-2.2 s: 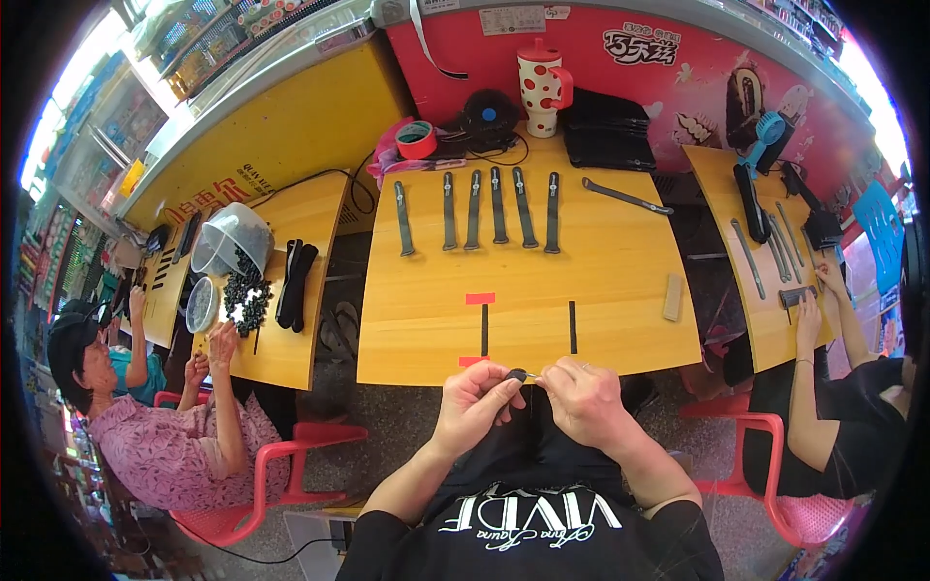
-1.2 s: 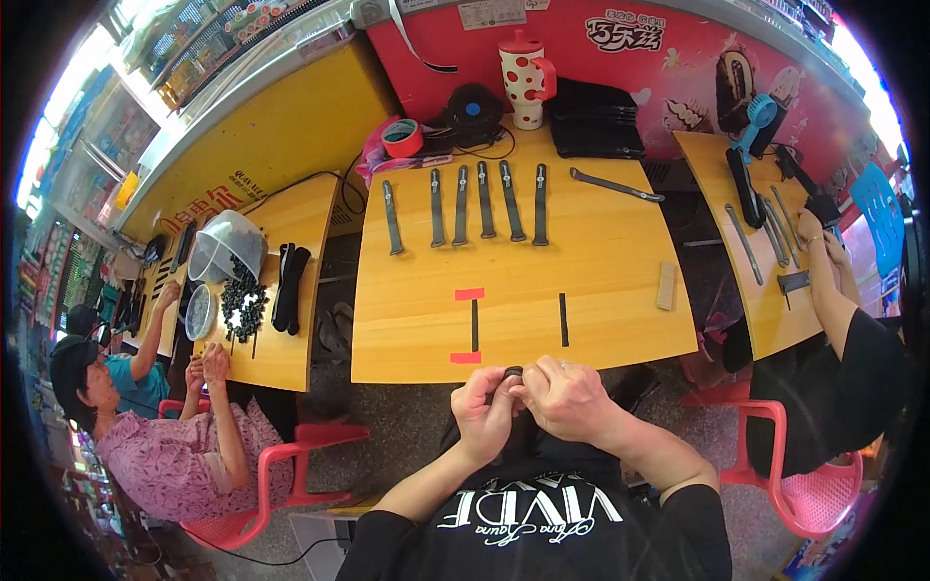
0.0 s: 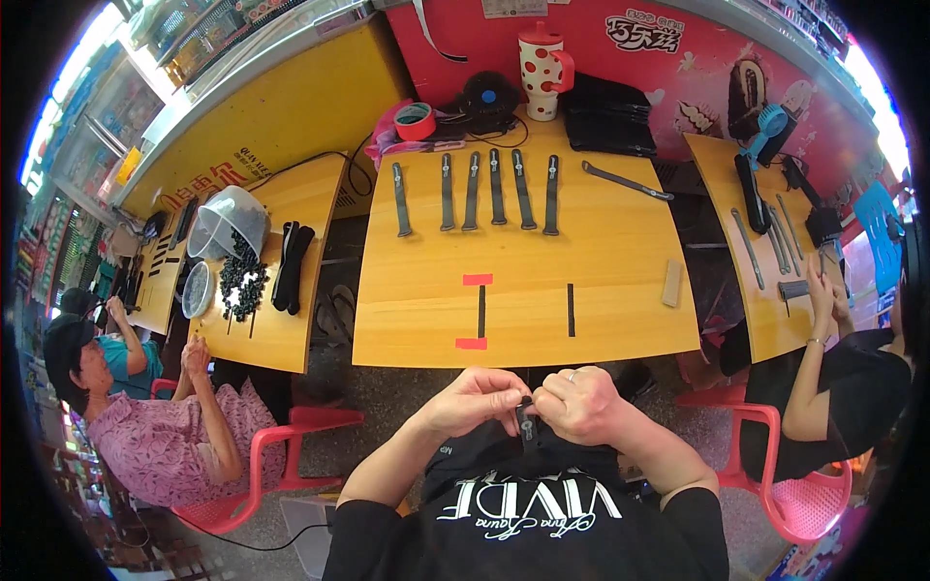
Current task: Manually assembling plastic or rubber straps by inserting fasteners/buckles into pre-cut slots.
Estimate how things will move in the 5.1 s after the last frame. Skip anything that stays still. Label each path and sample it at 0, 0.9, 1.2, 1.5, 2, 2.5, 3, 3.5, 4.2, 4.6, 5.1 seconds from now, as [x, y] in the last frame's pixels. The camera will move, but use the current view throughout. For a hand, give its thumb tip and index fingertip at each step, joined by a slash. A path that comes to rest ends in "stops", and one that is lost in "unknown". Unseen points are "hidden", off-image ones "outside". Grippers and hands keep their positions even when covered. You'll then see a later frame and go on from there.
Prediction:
black strap with white logo: [527, 423] [538, 481] [614, 499] [573, 406] [635, 297] [623, 213] stops
black strap with white logo: [523, 413] [461, 385] [383, 308] [411, 316] [413, 284] [413, 284] [413, 284] [389, 276] [468, 401] stops
small metal pin tool: hidden hidden hidden hidden [723, 263] [671, 207] [709, 216] [648, 261] [496, 355] [506, 355] [505, 363]
left hand: [515, 392]/[530, 399] [404, 314]/[417, 328] [326, 277]/[335, 294] [373, 263]/[373, 277] [584, 340]/[593, 339] [591, 199]/[574, 198] [508, 169]/[489, 181] [396, 279]/[381, 286] [473, 355]/[482, 351] [485, 355]/[491, 351] [490, 361]/[492, 358]
right hand: [530, 410]/[556, 408] [530, 495]/[557, 467] [641, 526]/[643, 479] [632, 382]/[634, 387] [707, 268]/[699, 288] [669, 214]/[676, 222] [699, 224]/[702, 231] [549, 347]/[553, 345] [509, 375]/[506, 364] [525, 376]/[522, 363] [529, 386]/[524, 374]

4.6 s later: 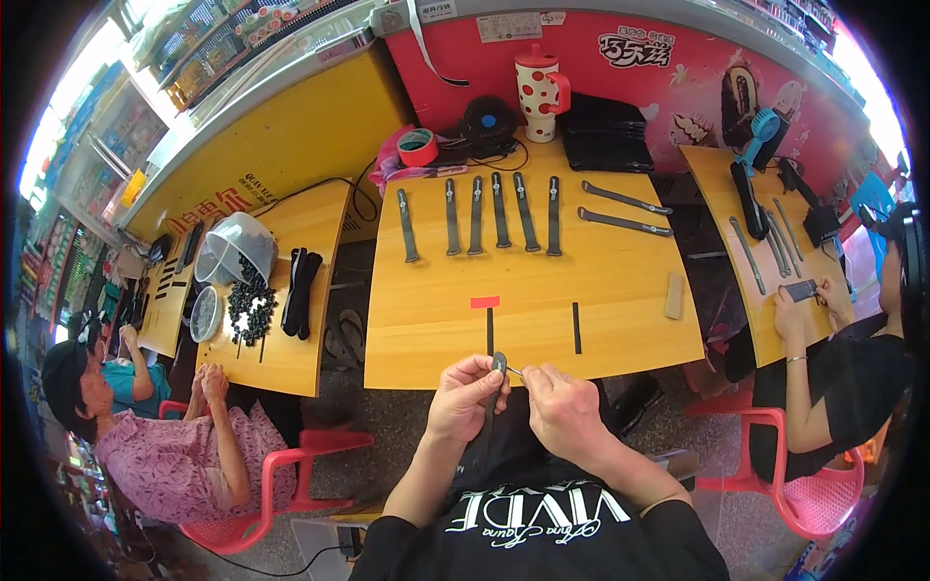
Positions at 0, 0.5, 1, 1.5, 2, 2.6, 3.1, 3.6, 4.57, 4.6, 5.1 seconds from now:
black strap with white logo: [488, 414] [483, 416] [489, 412] [502, 406] [519, 392] [526, 398] [525, 401] [528, 403] [544, 408] [544, 408] [530, 438]
left hand: [495, 373]/[501, 369] [500, 379]/[502, 376] [505, 376]/[510, 370] [514, 387]/[513, 389] [520, 395]/[508, 401] [529, 409]/[517, 414] [525, 390]/[522, 396] [530, 387]/[531, 385] [536, 390]/[539, 389] [537, 392]/[540, 390] [538, 396]/[542, 401]
right hand: [535, 392]/[531, 379] [539, 402]/[534, 390] [536, 392]/[528, 380] [536, 403]/[530, 386] [551, 401]/[551, 391] [555, 401]/[556, 393] [538, 392]/[532, 384] [538, 391]/[531, 360] [551, 391]/[561, 375] [552, 390]/[562, 374] [551, 399]/[553, 386]

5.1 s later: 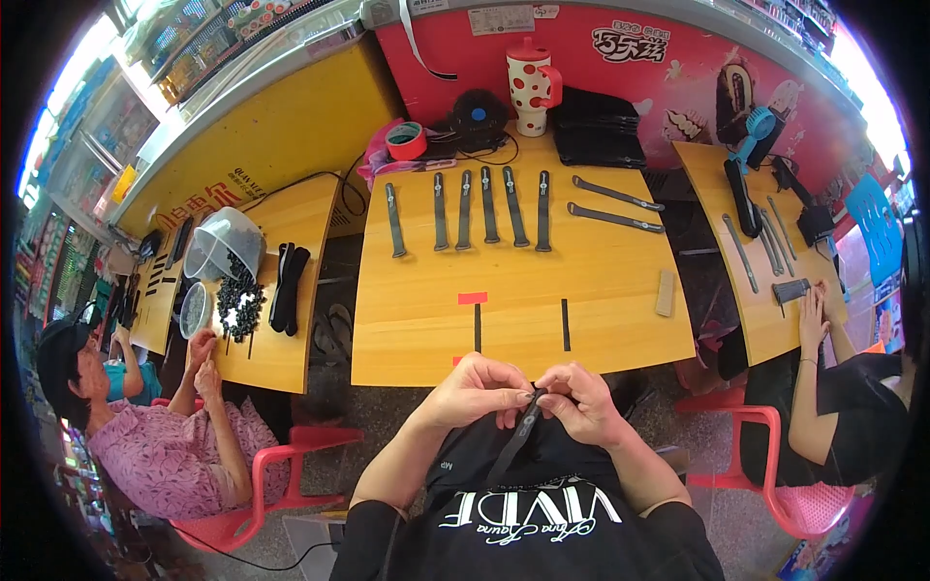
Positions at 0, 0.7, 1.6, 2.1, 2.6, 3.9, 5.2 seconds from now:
left hand: [525, 395]/[530, 400] [506, 389]/[510, 392] [514, 397]/[518, 402] [522, 398]/[529, 396] [525, 403]/[533, 409] [506, 392]/[514, 398] [533, 409]/[539, 416]
right hand: [538, 398]/[541, 385] [544, 407]/[561, 385] [532, 399]/[534, 383] [544, 405]/[534, 395] [538, 415]/[535, 403] [552, 405]/[544, 398] [562, 412]/[555, 408]

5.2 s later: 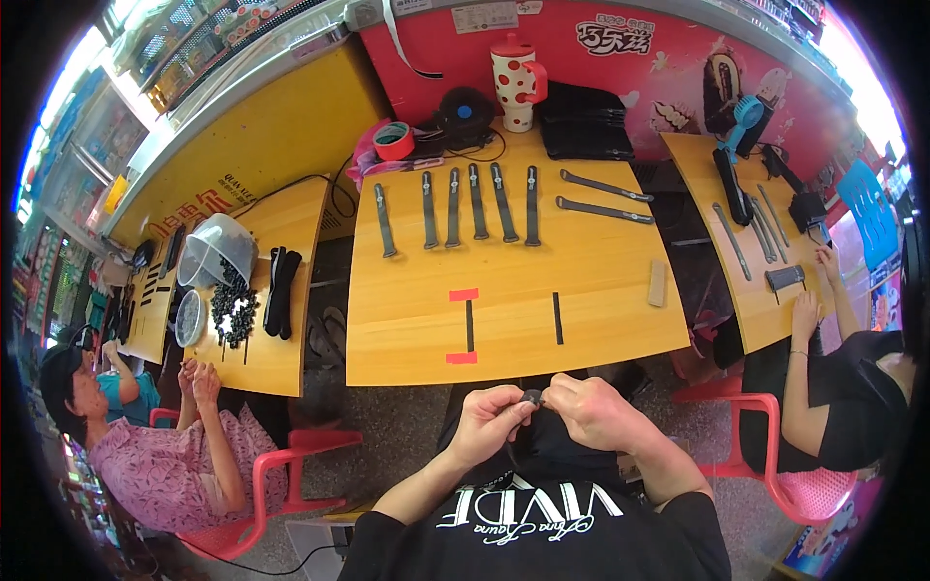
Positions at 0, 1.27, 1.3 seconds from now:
left hand: [529, 404]/[536, 411] [523, 380]/[533, 382] [523, 380]/[533, 382]

